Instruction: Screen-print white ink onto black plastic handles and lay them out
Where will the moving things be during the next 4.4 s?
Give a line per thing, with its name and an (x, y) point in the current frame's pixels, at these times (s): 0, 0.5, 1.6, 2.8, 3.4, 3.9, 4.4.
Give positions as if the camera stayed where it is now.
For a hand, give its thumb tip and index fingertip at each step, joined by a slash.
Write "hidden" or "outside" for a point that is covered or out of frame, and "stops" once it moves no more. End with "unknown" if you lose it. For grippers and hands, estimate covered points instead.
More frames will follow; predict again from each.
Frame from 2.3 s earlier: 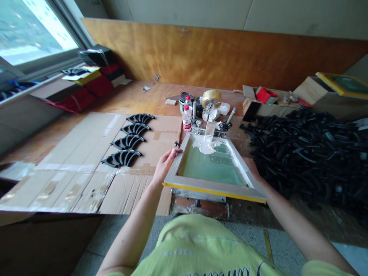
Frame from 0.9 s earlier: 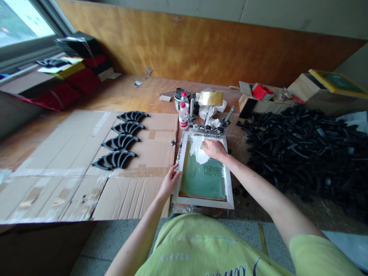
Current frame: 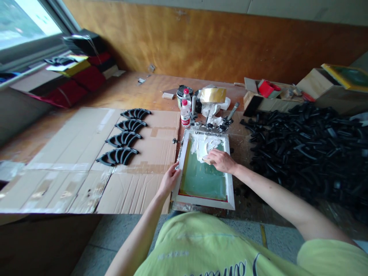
screen-printing frame with green mesh: (204, 168) (212, 153) (202, 128) (207, 167) (204, 167) (204, 169) (217, 137)
small wooden squeegee: (206, 158) (215, 126) (215, 126) (215, 126) (207, 156) (211, 157) (218, 125)
curved black plastic handle: hidden hidden (259, 165) hidden hidden hidden (150, 184)
left hand: (182, 170)/(180, 163) (169, 140)/(179, 139) unknown
right hand: (209, 159)/(207, 161) (238, 133)/(236, 130) (256, 167)/(254, 162) (233, 149)/(229, 145) (211, 155)/(208, 157) (209, 157)/(205, 155) unknown

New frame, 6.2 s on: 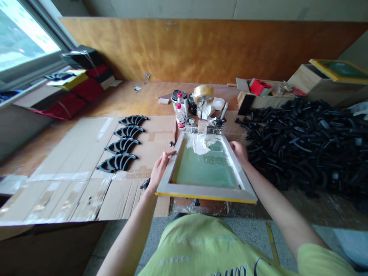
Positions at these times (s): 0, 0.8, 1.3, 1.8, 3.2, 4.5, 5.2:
screen-printing frame with green mesh: (204, 163) (202, 167) (202, 167) (212, 132) stops
small wooden squeegee: (202, 127) (201, 149) (202, 130) (203, 120) stops
curved black plastic handle: hidden hidden hidden (204, 155) hidden (184, 180) (220, 173)
small white wiping cloth: hidden hidden hidden hidden (232, 144) (190, 176) (225, 130)
left hand: (168, 154)/(176, 153) (178, 168)/(177, 164) (172, 161)/(174, 157) (182, 146)/(187, 148) unknown
right hand: (227, 146)/(225, 143) (205, 152)/(204, 154) (207, 130)/(207, 119) (207, 160)/(205, 156) (235, 144)/(233, 143) (188, 179)/(192, 177) (236, 136)/(233, 133)

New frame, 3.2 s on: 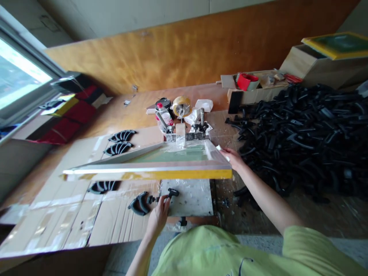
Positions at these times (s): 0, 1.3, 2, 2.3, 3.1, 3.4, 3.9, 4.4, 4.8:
screen-printing frame with green mesh: (167, 159) (167, 159) (167, 159) (167, 159) (167, 159) (167, 159) (167, 159) (165, 186) (168, 195)
small wooden squeegee: (181, 130) (181, 130) (181, 130) (181, 130) (181, 130) (181, 130) (181, 130) (181, 130) (179, 150)
curved black plastic handle: hidden (168, 198) (203, 188) (214, 184) hidden hidden hidden hidden hidden
curved black plastic handle: hidden hidden hidden hidden hidden (228, 171) (179, 174) hidden hidden
small white wiping cloth: (220, 150) (177, 191) (212, 135) stops
right hand: (219, 151)/(219, 150) (173, 196)/(177, 193) (222, 141)/(219, 138) (247, 144)/(243, 146) (239, 164)/(237, 168) (240, 165)/(238, 163) (192, 170)/(185, 169) (211, 155)/(209, 153) (181, 154)/(179, 150)

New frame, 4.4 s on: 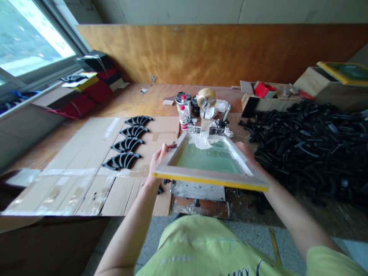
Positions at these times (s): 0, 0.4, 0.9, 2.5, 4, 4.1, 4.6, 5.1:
screen-printing frame with green mesh: (207, 159) (201, 170) (199, 170) (212, 130) (207, 164) (205, 169) stops
small wooden squeegee: (205, 126) (203, 138) (197, 147) (205, 126) (205, 126) (205, 126) (200, 157) (203, 155)
left hand: (167, 146)/(176, 148) (179, 171)/(178, 165) (178, 171)/(179, 167) (167, 131)/(176, 130) (167, 153)/(177, 153) (174, 167)/(175, 162) (178, 174)/(176, 168) (178, 174)/(176, 167)
right hand: (230, 147)/(226, 146) (203, 143)/(201, 139) (201, 149)/(202, 147) (219, 152)/(218, 147) (227, 148)/(226, 147) (225, 143)/(224, 138) (209, 156)/(206, 157) (205, 154)/(202, 152)

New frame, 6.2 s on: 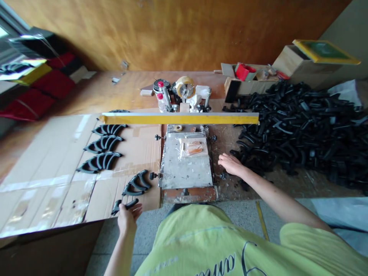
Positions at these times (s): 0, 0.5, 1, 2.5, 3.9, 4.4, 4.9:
screen-printing frame with green mesh: (182, 118) (182, 118) (187, 154) (187, 158) (173, 121) stops
curved black plastic handle: (143, 179) (143, 179) hidden hidden (126, 183) (94, 181) (100, 181)
curved black plastic handle: (136, 183) (136, 183) hidden hidden (119, 190) (84, 185) (90, 184)
curved black plastic handle: (129, 189) (129, 189) hidden hidden (108, 197) (72, 188) (80, 187)
curved black plastic handle: (125, 205) (113, 202) (113, 202) (113, 202) (94, 206) (60, 191) (73, 190)
curved black plastic handle: hidden (197, 145) hidden hidden (89, 214) (48, 194) (66, 194)
left hand: (128, 201)/(138, 200) (131, 166)/(135, 172) (140, 151)/(155, 149) (147, 154)/(154, 152) (114, 203)/(126, 209) (70, 192)/(72, 198) unknown
right hand: (222, 165)/(218, 167) (203, 146)/(198, 144) unknown

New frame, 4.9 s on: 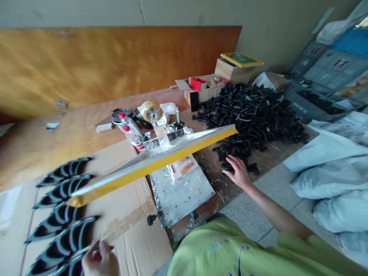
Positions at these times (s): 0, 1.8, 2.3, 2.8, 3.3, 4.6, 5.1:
screen-printing frame with green mesh: (164, 157) (181, 175) (183, 181) (182, 182) (183, 182) (171, 155) (171, 155)
small wooden squeegee: (162, 133) (162, 133) (169, 151) (178, 167) (179, 167) (163, 133) (163, 133)
curved black plastic handle: (228, 166) hidden hidden hidden hidden (170, 187) hidden

